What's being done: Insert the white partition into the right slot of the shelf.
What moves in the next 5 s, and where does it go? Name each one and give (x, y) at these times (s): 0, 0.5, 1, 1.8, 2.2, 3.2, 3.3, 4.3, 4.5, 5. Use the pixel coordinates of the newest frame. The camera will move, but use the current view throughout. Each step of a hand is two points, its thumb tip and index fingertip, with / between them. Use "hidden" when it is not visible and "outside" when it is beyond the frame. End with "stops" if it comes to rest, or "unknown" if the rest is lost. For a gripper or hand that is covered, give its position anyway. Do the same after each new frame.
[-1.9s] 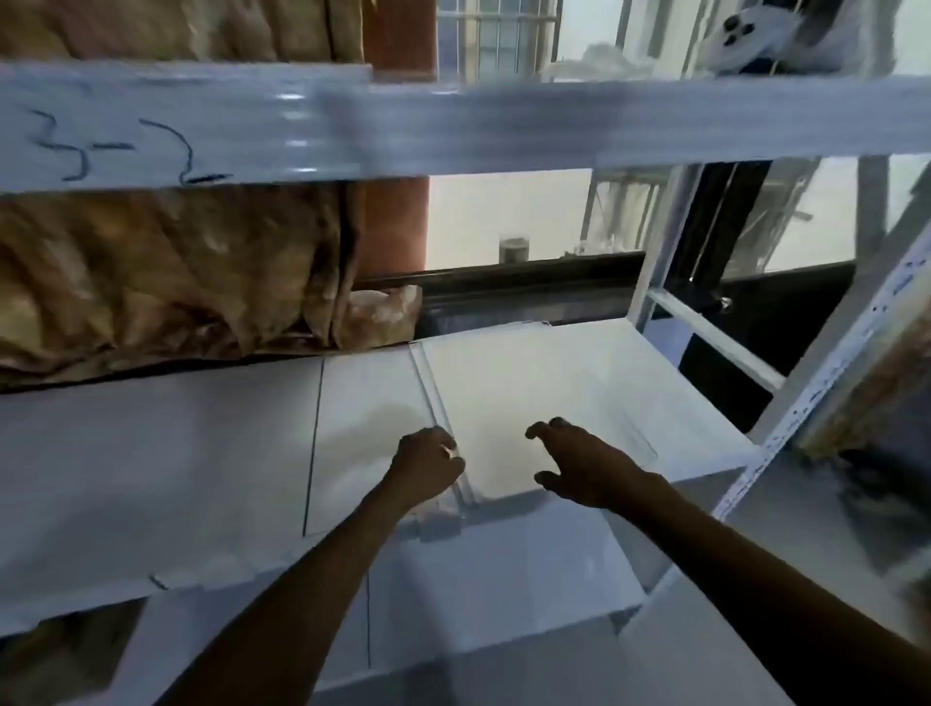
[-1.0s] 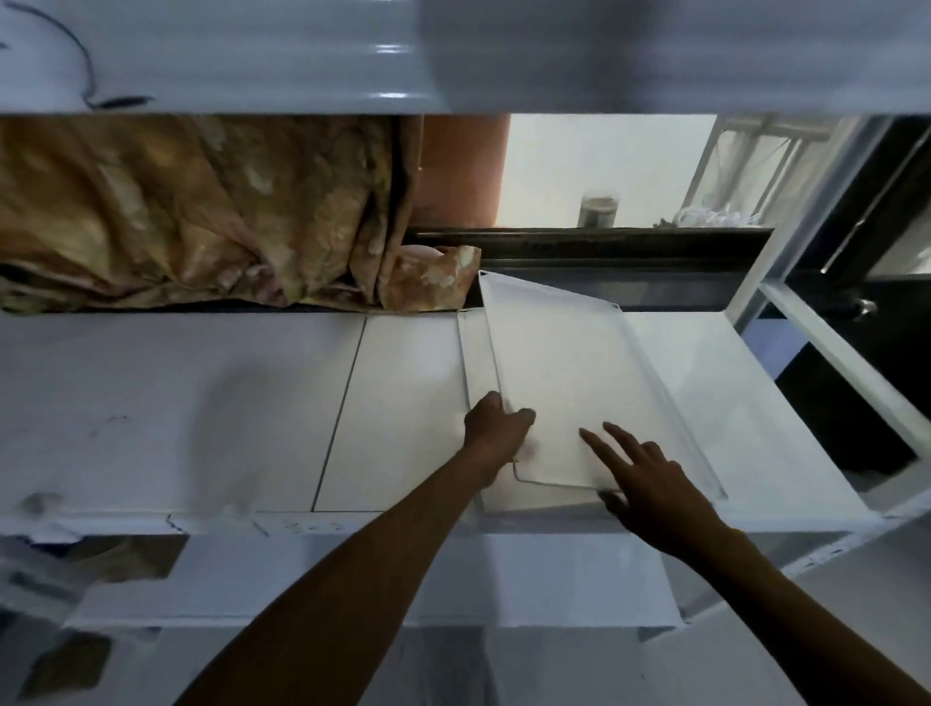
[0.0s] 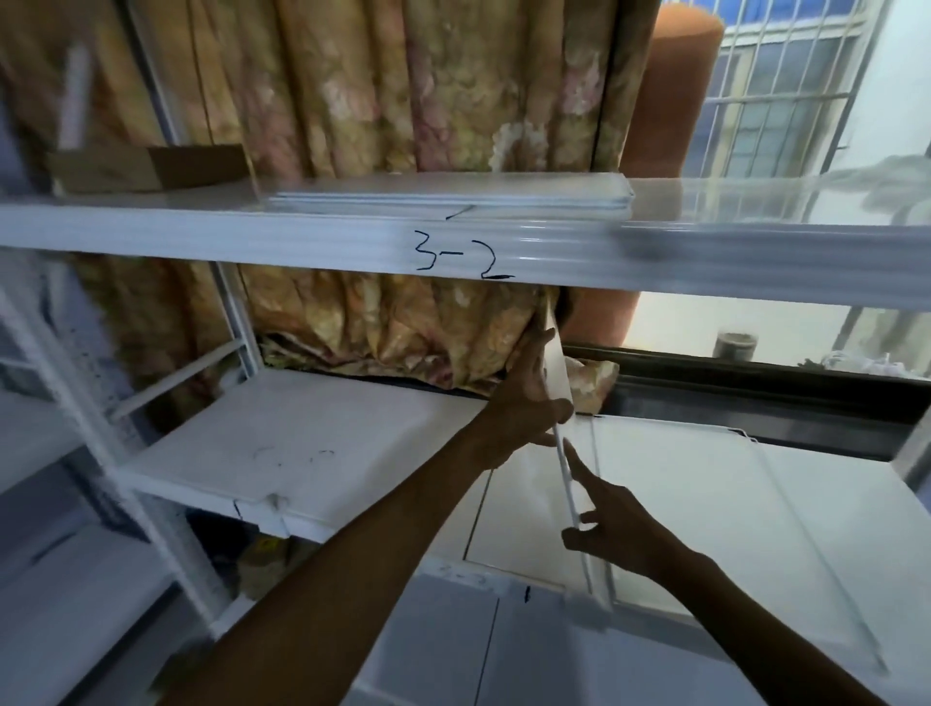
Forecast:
white translucent partition: (561, 422) (449, 412) (360, 382) (322, 370) (319, 378) (317, 380) (317, 381) (329, 386) (325, 389) (321, 392)
left hand: (573, 413)/(556, 333) (399, 373)/(403, 309) (288, 348)/(299, 299) (255, 355)/(268, 309) (243, 376)/(252, 323) (239, 371)/(249, 321) (239, 372)/(250, 323) (258, 385)/(264, 327) (251, 392)/(259, 339) (241, 396)/(249, 345)
right hand: (559, 531)/(565, 437) (400, 487)/(423, 401) (286, 455)/(324, 380) (243, 451)/(287, 381) (240, 458)/(278, 393) (234, 458)/(274, 395) (234, 458)/(274, 397) (239, 474)/(275, 425) (241, 479)/(272, 425) (235, 487)/(282, 427)

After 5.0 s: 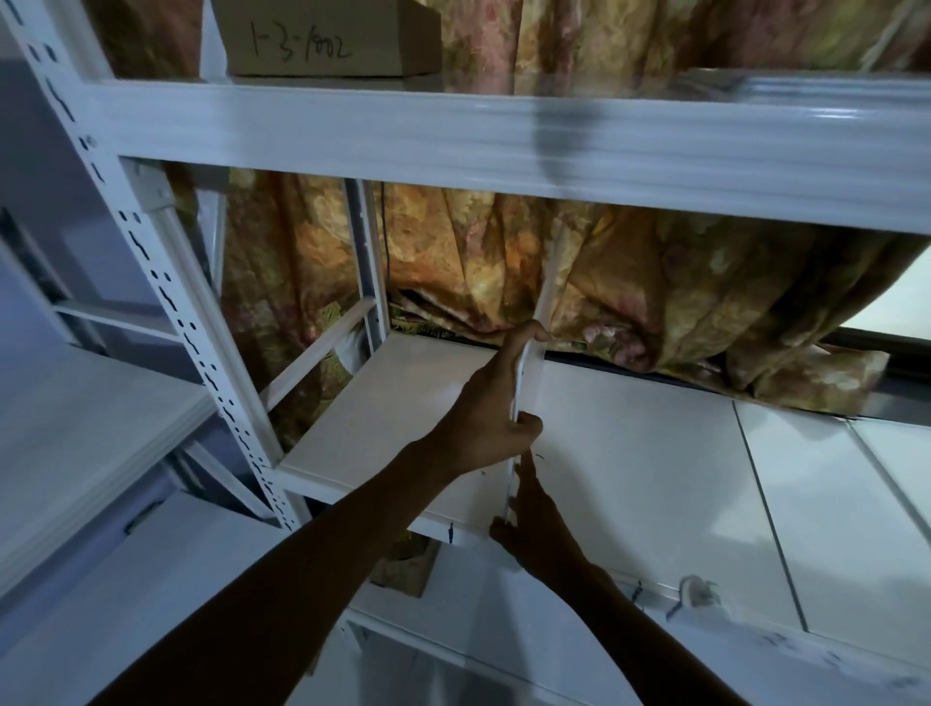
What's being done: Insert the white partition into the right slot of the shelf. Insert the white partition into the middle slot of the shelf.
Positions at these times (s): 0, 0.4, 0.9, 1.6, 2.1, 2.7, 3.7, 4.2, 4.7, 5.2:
white translucent partition: (902, 459) (902, 459) (902, 459) (902, 459) (902, 459) (902, 459) outside outside outside outside
left hand: (529, 412)/(543, 337) (539, 414)/(538, 314) (508, 396)/(513, 346) (526, 581)/(507, 569) outside/(811, 666) outside outside outside outside outside
right hand: (481, 521)/(523, 437) (490, 526)/(524, 456) (522, 519)/(542, 459) (653, 584)/(680, 514) outside outside outside outside outside outside

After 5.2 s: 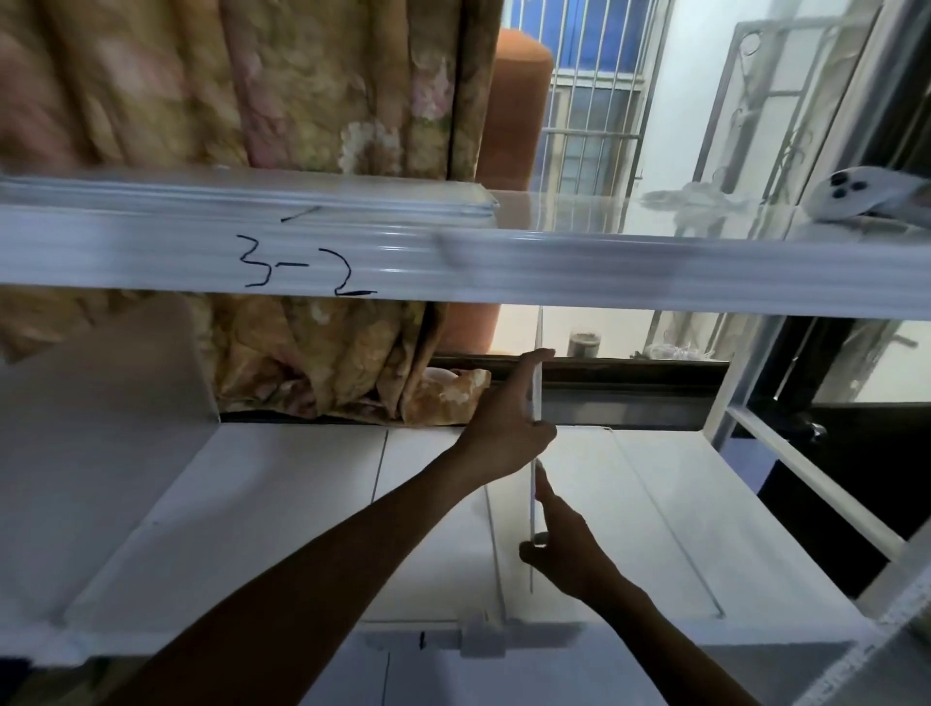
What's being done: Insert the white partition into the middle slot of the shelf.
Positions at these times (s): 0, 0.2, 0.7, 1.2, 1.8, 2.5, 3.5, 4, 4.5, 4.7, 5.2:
white translucent partition: (535, 429) (513, 415) (430, 441) (311, 440) (263, 445) (275, 441) (283, 440) (281, 438) (283, 441) (292, 433) (297, 444)
left hand: (548, 432)/(554, 353) (521, 434)/(514, 349) (426, 448)/(429, 360) (262, 448)/(270, 359) (219, 435)/(217, 358) (222, 454)/(227, 375) (235, 459)/(237, 385) (233, 457)/(239, 393) (230, 459)/(231, 402) (242, 458)/(241, 401) (242, 486)/(248, 420)
right hand: (515, 548)/(537, 458) (488, 553)/(519, 455) (396, 577)/(429, 464) (261, 579)/(301, 469) (223, 576)/(250, 468) (221, 581)/(255, 485) (218, 588)/(256, 494) (216, 588)/(254, 492) (217, 587)/(257, 497) (220, 587)/(251, 503) (229, 602)/(243, 532)

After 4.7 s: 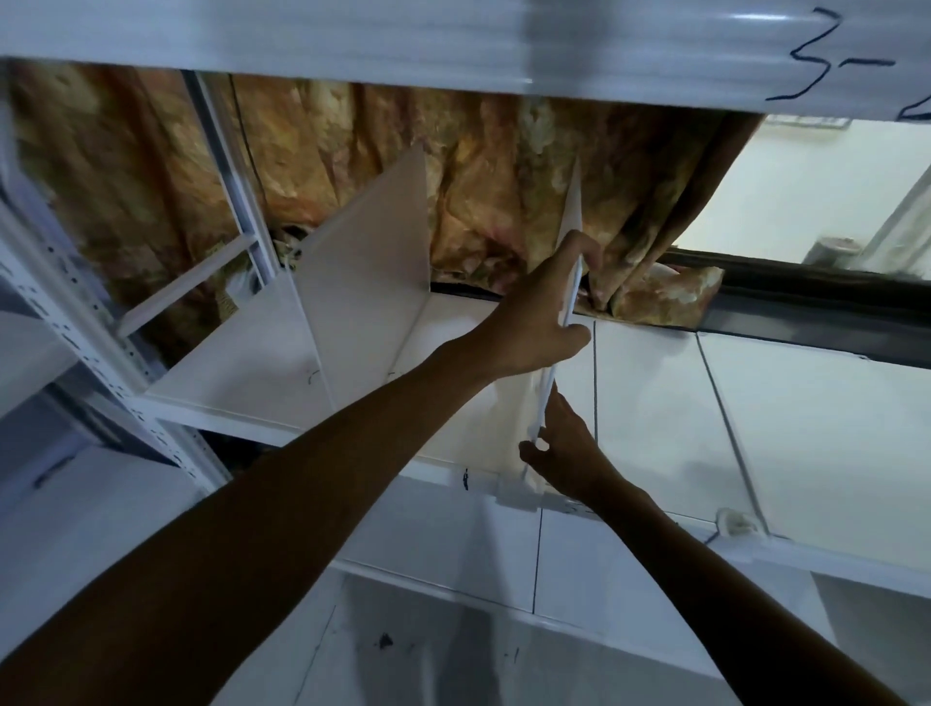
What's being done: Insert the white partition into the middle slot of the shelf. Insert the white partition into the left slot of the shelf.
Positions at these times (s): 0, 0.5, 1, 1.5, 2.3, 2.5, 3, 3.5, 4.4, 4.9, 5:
white translucent partition: (563, 309) (562, 321) (557, 319) (556, 332) (564, 309) stops
white translucent partition: (829, 437) (829, 437) (829, 437) (829, 437) (829, 437) (829, 437) (829, 437) (829, 437) (848, 411) (855, 342) (851, 342)
left hand: (581, 326)/(585, 265) (577, 354)/(584, 287) (575, 350)/(586, 289) (610, 309)/(596, 241) (870, 348)/(876, 298) (912, 382)/(908, 338) (930, 443)/(909, 404) (811, 480)/(776, 445) (840, 419)/(830, 391) outside outside
right hand: (512, 440)/(531, 371) (515, 455)/(520, 396) (511, 458)/(541, 382) (530, 457)/(568, 370) (823, 512)/(877, 434) (916, 531)/outside outside outside outside (886, 478)/(888, 405) (862, 470)/(878, 389)

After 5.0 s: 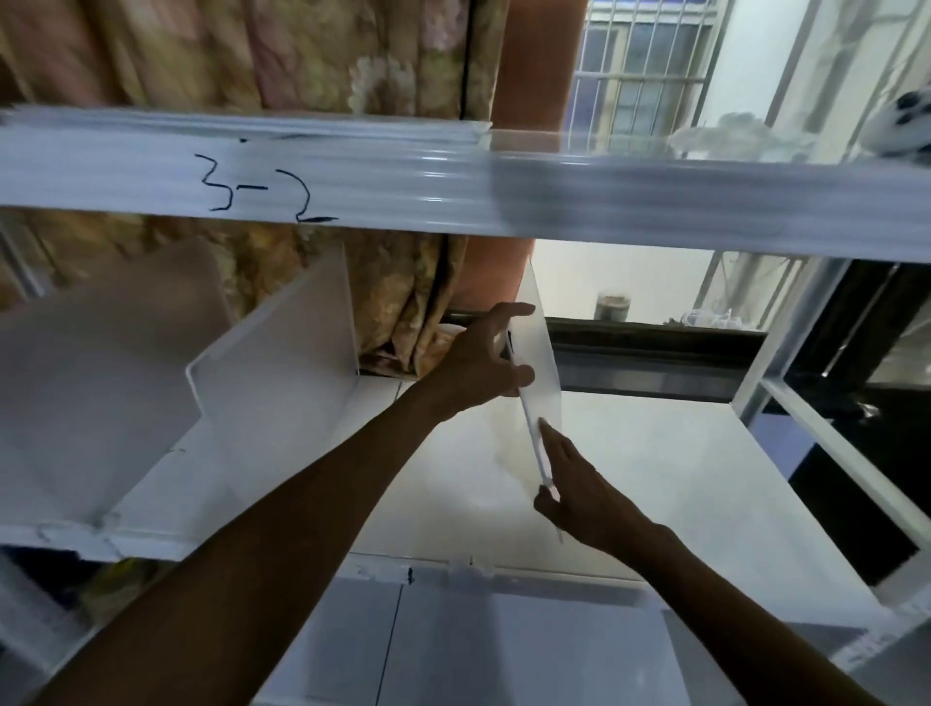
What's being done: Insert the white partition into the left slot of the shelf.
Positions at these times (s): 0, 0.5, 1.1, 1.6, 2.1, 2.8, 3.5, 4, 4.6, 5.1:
white translucent partition: (538, 381) (495, 395) (478, 407) (483, 408) (475, 407) (488, 394) (482, 394) (488, 395) (486, 400) (477, 407)
left hand: (527, 370)/(531, 310) (502, 375)/(503, 303) (501, 387)/(515, 309) (509, 377)/(517, 323) (495, 378)/(495, 340) (520, 410)/(511, 339) (503, 405)/(498, 345) (507, 415)/(507, 354) (503, 430)/(501, 369) (529, 424)/(492, 335)
right hand: (530, 491)/(539, 418) (467, 492)/(485, 408) (456, 511)/(471, 426) (453, 513)/(470, 428) (444, 518)/(468, 428) (454, 531)/(472, 450) (453, 533)/(468, 456) (454, 539)/(471, 460) (459, 559)/(473, 496) (463, 560)/(482, 488)

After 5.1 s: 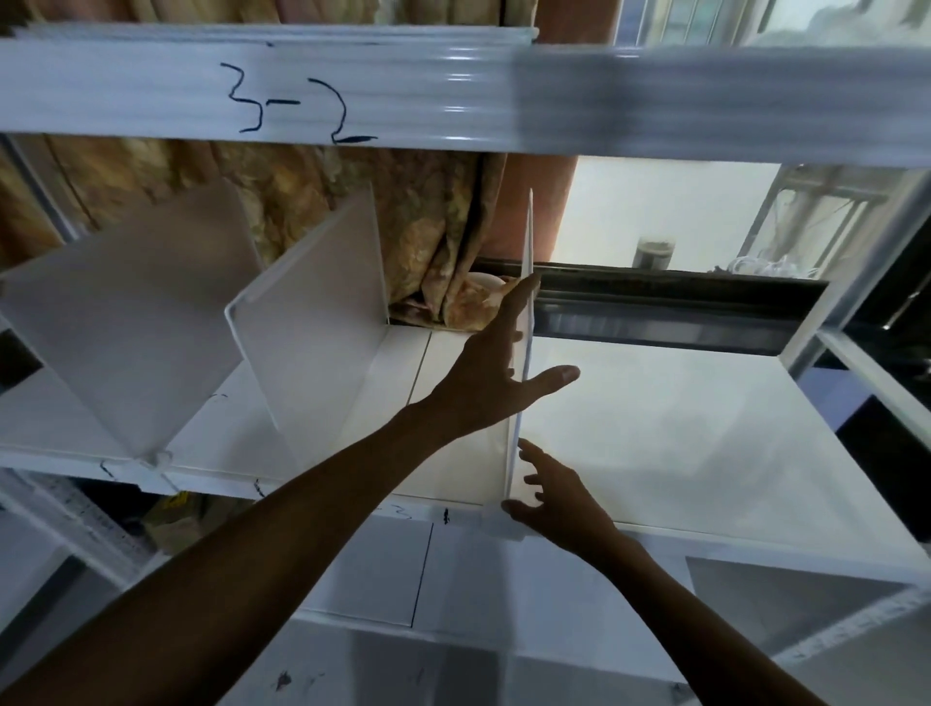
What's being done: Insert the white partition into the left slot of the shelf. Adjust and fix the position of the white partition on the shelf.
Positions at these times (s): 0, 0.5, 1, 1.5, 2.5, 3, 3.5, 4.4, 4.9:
left hand: (573, 370)/(535, 277) (532, 313)/(524, 278) (454, 372)/(451, 352) (439, 471)/(437, 467) (487, 514)/(488, 543) (489, 509)/(493, 530) (491, 508)/(494, 526) (488, 509)/(493, 519) (488, 510)/(488, 521)
right hand: (499, 503)/(517, 436) (512, 483)/(529, 409) (545, 495)/(554, 422) (549, 527)/(554, 487) (521, 529)/(517, 562) (521, 514)/(514, 537) (520, 516)/(513, 527) (524, 514)/(515, 522) (523, 513)/(513, 520)

